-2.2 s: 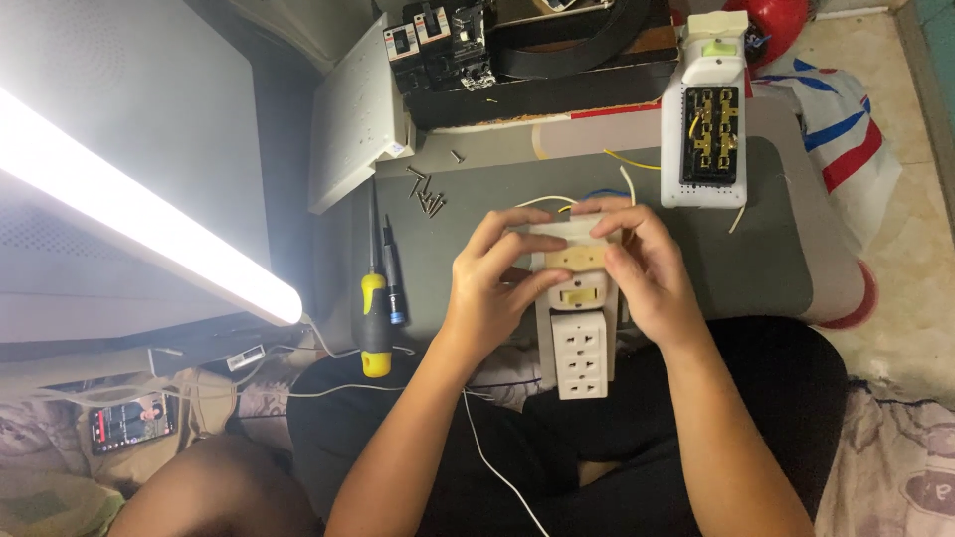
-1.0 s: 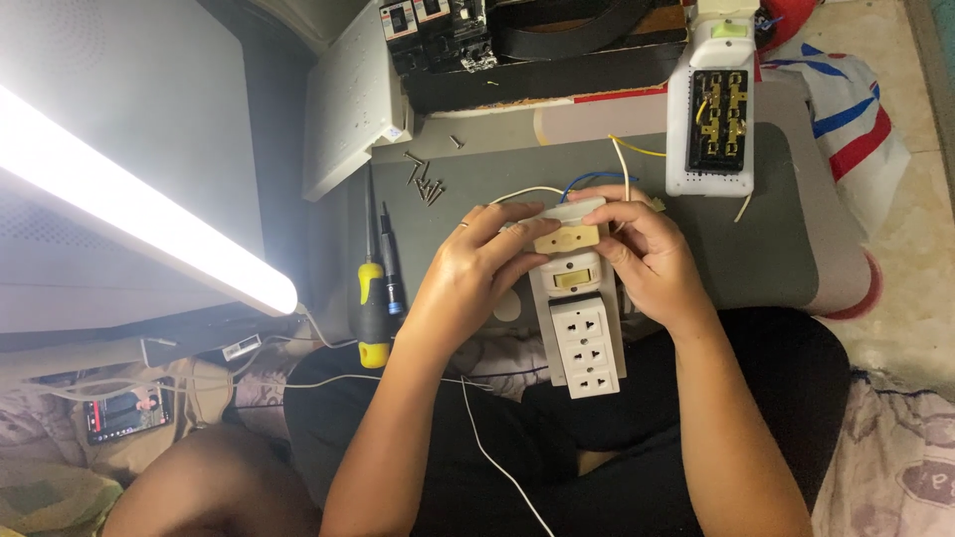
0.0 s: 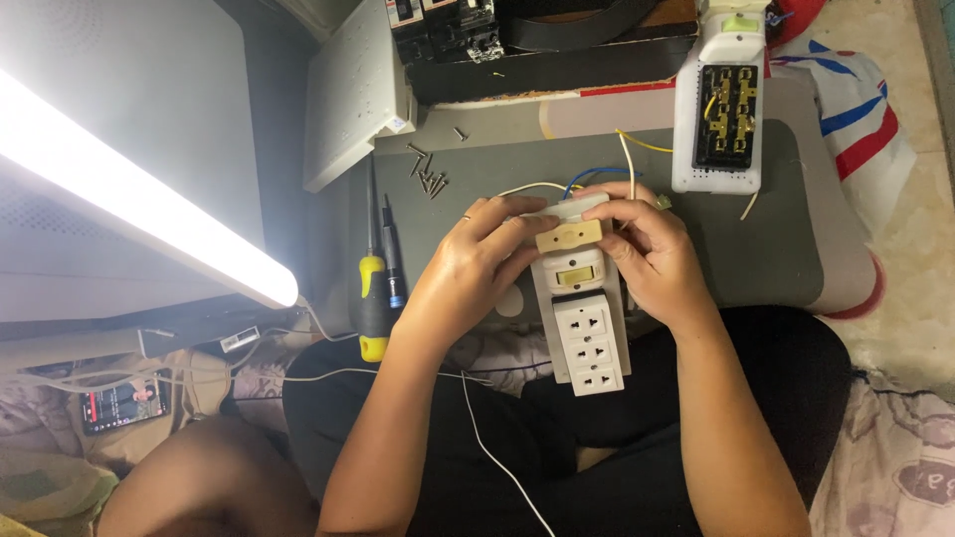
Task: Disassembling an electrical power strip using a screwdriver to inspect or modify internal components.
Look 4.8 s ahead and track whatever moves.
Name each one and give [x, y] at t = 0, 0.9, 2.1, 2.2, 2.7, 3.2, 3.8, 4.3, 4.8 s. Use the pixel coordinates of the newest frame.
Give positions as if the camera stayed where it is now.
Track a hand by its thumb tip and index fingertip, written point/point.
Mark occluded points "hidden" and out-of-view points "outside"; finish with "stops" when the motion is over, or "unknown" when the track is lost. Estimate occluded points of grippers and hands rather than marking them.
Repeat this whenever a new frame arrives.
white power strip with covered sockets: [580, 294] [588, 291] [559, 258] [596, 251] [612, 241] [623, 212] [630, 210] [658, 244] [637, 235]
left hand: [546, 247]/[555, 223] [546, 254]/[555, 205] [517, 236]/[492, 187] [481, 239]/[485, 200] [375, 309]/[393, 267] [526, 228]/[503, 164] [607, 341]/[585, 265] [659, 315]/[642, 254] [623, 277]/[616, 232]
right hand: [594, 231]/[584, 218] [656, 200]/[642, 182] [540, 319]/[593, 199] [592, 304]/[580, 210] [692, 215]/[557, 227] [700, 173]/[573, 200] [756, 182]/[641, 167] [718, 192]/[642, 170] [646, 197]/[662, 161]

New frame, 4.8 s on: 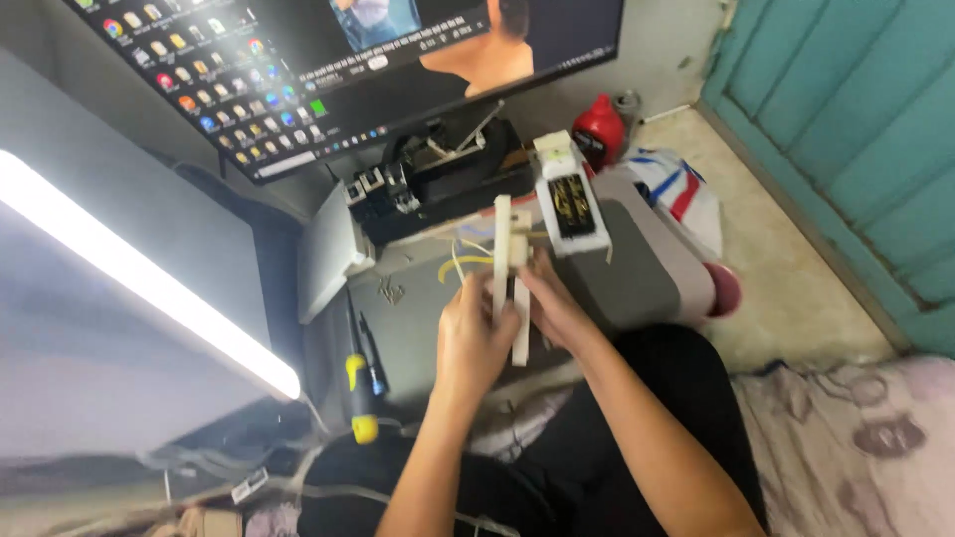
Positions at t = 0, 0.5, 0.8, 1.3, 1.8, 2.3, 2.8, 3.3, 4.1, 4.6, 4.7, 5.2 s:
white power strip with covered sockets: [512, 277] [505, 280] [452, 258] [462, 255] [463, 258] [463, 261] [462, 260] [466, 260] [474, 240] [489, 244] [502, 241] [584, 180]
white power strip with exposed brass contacts: [569, 195] [569, 195] [569, 195] [569, 195] [569, 195] [577, 183] [576, 191] [576, 190] [584, 193] [621, 197] [644, 193] [712, 220]
left hand: [508, 308]/[495, 277] [470, 289]/[484, 265] [438, 284]/[457, 261] [437, 269]/[464, 257] [462, 261]/[446, 253] [481, 275]/[436, 248] [489, 316]/[444, 250] [476, 317]/[442, 252] [478, 297]/[438, 239] [494, 290]/[454, 242] [506, 285]/[471, 237] [598, 214]/[556, 174]
right hand: [497, 248]/[527, 231] [539, 295]/[549, 243] [555, 238]/[557, 235] [560, 229]/[583, 198] [507, 274]/[504, 247] [557, 221]/[598, 170] [561, 243]/[599, 171] [559, 226]/[599, 174] [584, 213]/[597, 209] [640, 229]/[628, 206] [661, 233]/[645, 197] [747, 263]/[694, 215]

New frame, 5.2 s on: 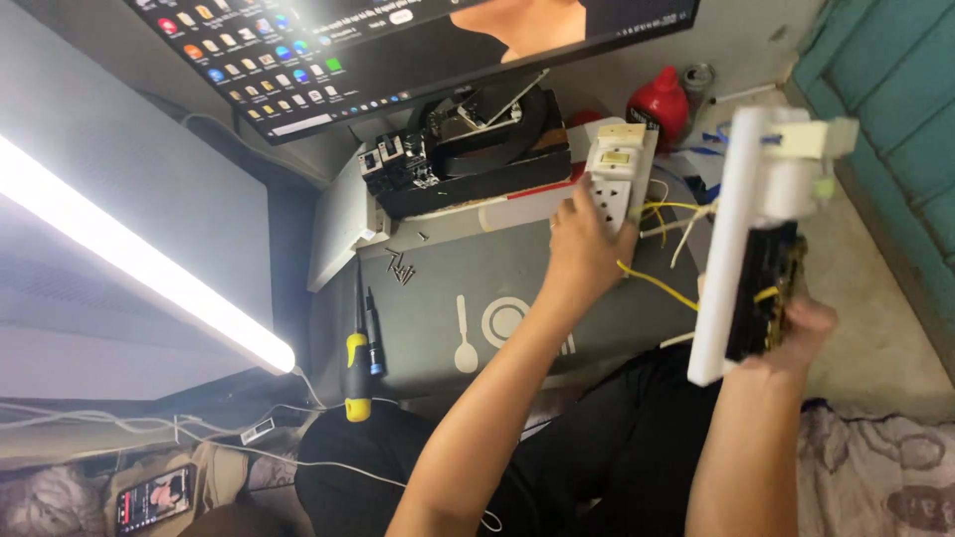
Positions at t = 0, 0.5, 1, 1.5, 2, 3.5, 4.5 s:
white power strip with covered sockets: [616, 186] [612, 180] [581, 186] stops
white power strip with exposed brass contacts: [761, 246] [743, 237] [585, 243] [487, 300] [492, 314] [496, 314] [499, 317]
yellow and black screwdriver: [358, 362] [358, 362] [358, 362] [358, 362] [358, 362] hidden [331, 315]
small black and blue precision screwdriver: [373, 334] [373, 334] [373, 334] [373, 334] [373, 334] [368, 297] [373, 304]
left hand: [629, 224]/[586, 176] [634, 216]/[586, 161] [498, 271]/[512, 251] [428, 286]/[458, 292] [426, 289]/[427, 288] [380, 345]/[379, 326] [350, 356]/[366, 328]
right hand: [798, 303]/[740, 239] [765, 286]/[751, 220] [567, 279]/[601, 229] [510, 294]/[543, 242] [540, 344]/[538, 291] [536, 345]/[533, 292] [524, 350]/[526, 290]

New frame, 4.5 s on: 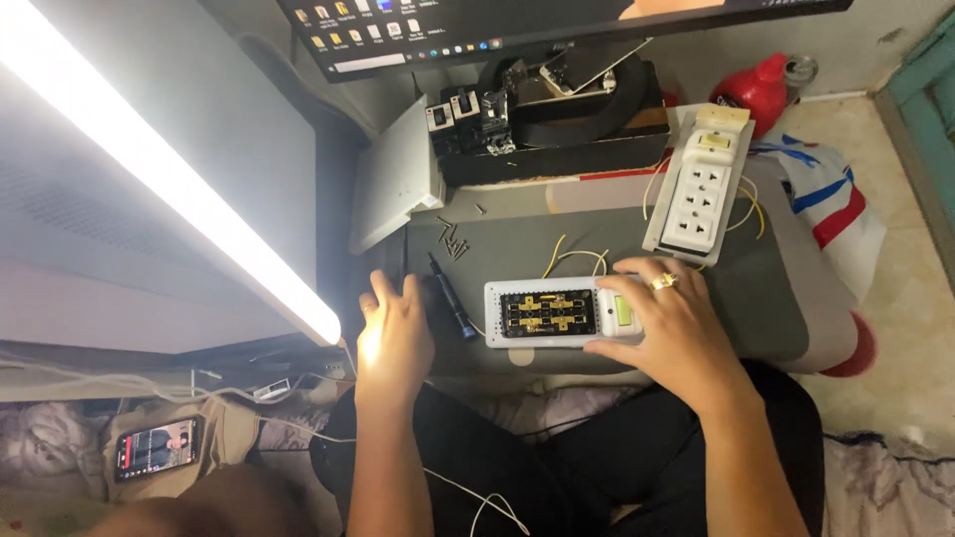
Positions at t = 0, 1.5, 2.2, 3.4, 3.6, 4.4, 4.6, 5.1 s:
yellow and black screwdriver: [375, 283] [490, 321] [540, 243] [564, 207] [549, 200] [563, 226] [574, 215] [561, 223]
left hand: [393, 331]/[412, 303] [499, 332]/[500, 279] [543, 271]/[502, 211] [560, 229]/[555, 181] [567, 224]/[540, 172] [592, 249]/[563, 198] [573, 239]/[581, 191] [585, 247]/[562, 193]
right hand: [590, 349]/[600, 285] [593, 257]/[613, 277] [583, 285]/[573, 273] [574, 283]/[568, 283] [577, 283]/[575, 283] [578, 288]/[603, 309] [579, 288]/[595, 301] [580, 287]/[594, 303]

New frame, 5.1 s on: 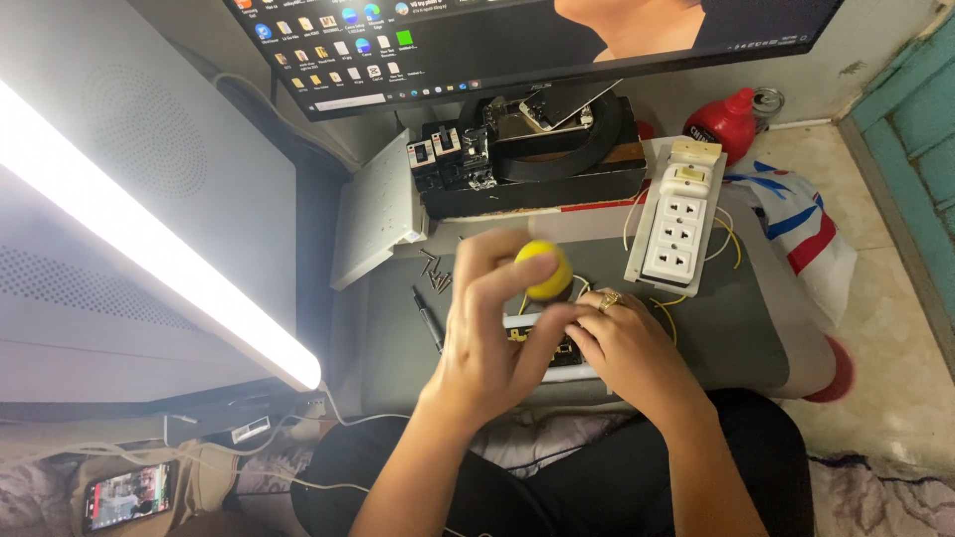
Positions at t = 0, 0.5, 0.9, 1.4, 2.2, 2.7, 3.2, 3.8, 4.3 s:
yellow and black screwdriver: [548, 282] [544, 299] [561, 283] [556, 282] [561, 278] [556, 296] [544, 294] [547, 295] [536, 304]
left hand: [573, 306]/[548, 254] [581, 315]/[545, 274] [549, 307]/[566, 262] [571, 305]/[565, 259] [556, 300]/[562, 251] [588, 316]/[543, 274] [578, 310]/[529, 281] [574, 323]/[541, 274] [573, 317]/[534, 272]
right hand: [567, 326]/[581, 341] [577, 326]/[580, 343] [568, 328]/[573, 328] [571, 327]/[577, 328] [570, 330]/[569, 319] [579, 325]/[574, 327] [572, 332]/[569, 319] [579, 326]/[570, 323] [582, 327]/[560, 310]

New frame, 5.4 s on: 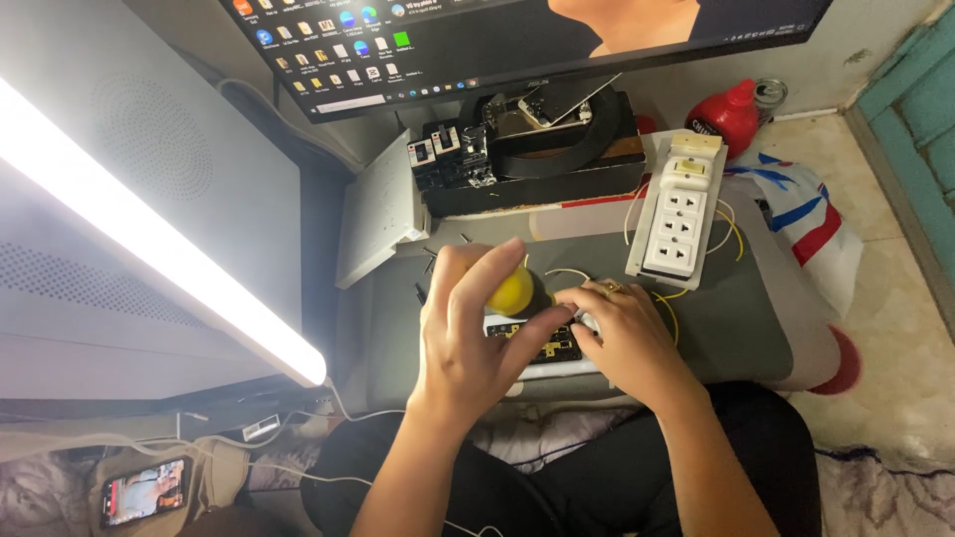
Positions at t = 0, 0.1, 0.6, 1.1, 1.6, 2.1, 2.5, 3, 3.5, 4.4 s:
yellow and black screwdriver: [519, 294] [526, 286] [506, 297] [525, 294] [520, 308] [444, 317] [323, 377] [306, 325] [400, 292] [397, 325]
left hand: [564, 307]/[511, 248] [536, 300]/[519, 233] [553, 302]/[507, 249] [533, 308]/[532, 251] [556, 320]/[517, 260] [472, 354]/[391, 309] [322, 394]/[199, 401] [329, 319]/[272, 254] [410, 313]/[393, 273] [523, 350]/[515, 302]
right hand: [579, 324]/[556, 301] [578, 325]/[560, 307] [578, 323]/[551, 301] [578, 312]/[576, 331] [582, 323]/[601, 321] [583, 310]/[555, 322] [515, 275]/[506, 294] [500, 293]/[506, 267] [554, 363]/[545, 319] [558, 371]/[551, 283]

